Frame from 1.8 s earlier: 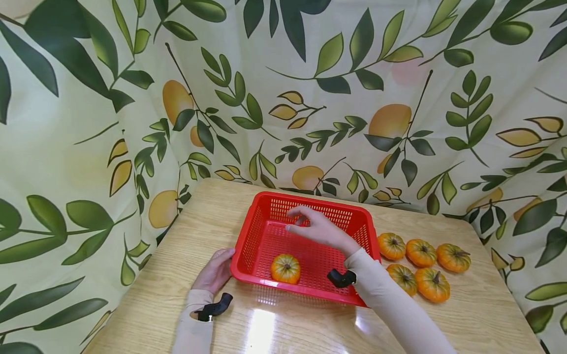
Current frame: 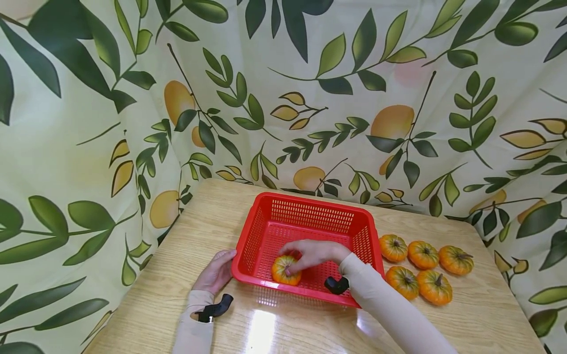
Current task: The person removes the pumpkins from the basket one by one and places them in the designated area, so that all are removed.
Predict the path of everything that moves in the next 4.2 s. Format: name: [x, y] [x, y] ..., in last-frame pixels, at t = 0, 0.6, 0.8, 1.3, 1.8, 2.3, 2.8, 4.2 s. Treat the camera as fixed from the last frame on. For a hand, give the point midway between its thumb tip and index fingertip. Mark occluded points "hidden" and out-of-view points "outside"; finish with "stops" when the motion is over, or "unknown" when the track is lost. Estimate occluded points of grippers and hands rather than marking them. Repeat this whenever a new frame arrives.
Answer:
small orange pumpkin: [286, 270] [286, 270] [288, 270] [293, 259] [307, 251] [321, 247] [327, 243] [367, 237]
right hand: [285, 268] [287, 270] [286, 268] [292, 255] [306, 247] [321, 242] [331, 238] [376, 232]

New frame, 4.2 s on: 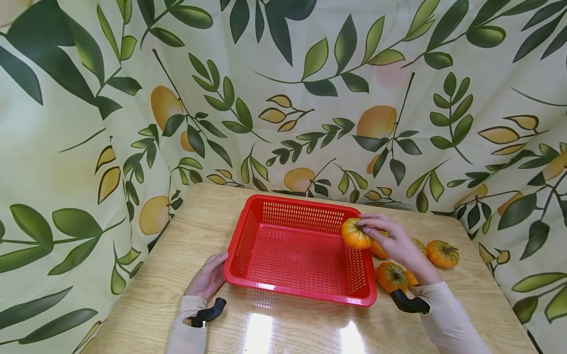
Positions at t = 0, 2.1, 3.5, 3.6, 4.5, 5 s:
small orange pumpkin: [356, 234] [414, 249] [455, 269] [456, 271] [457, 284] [457, 285]
right hand: [364, 229] [429, 245] [472, 267] [473, 268] [475, 280] [475, 281]

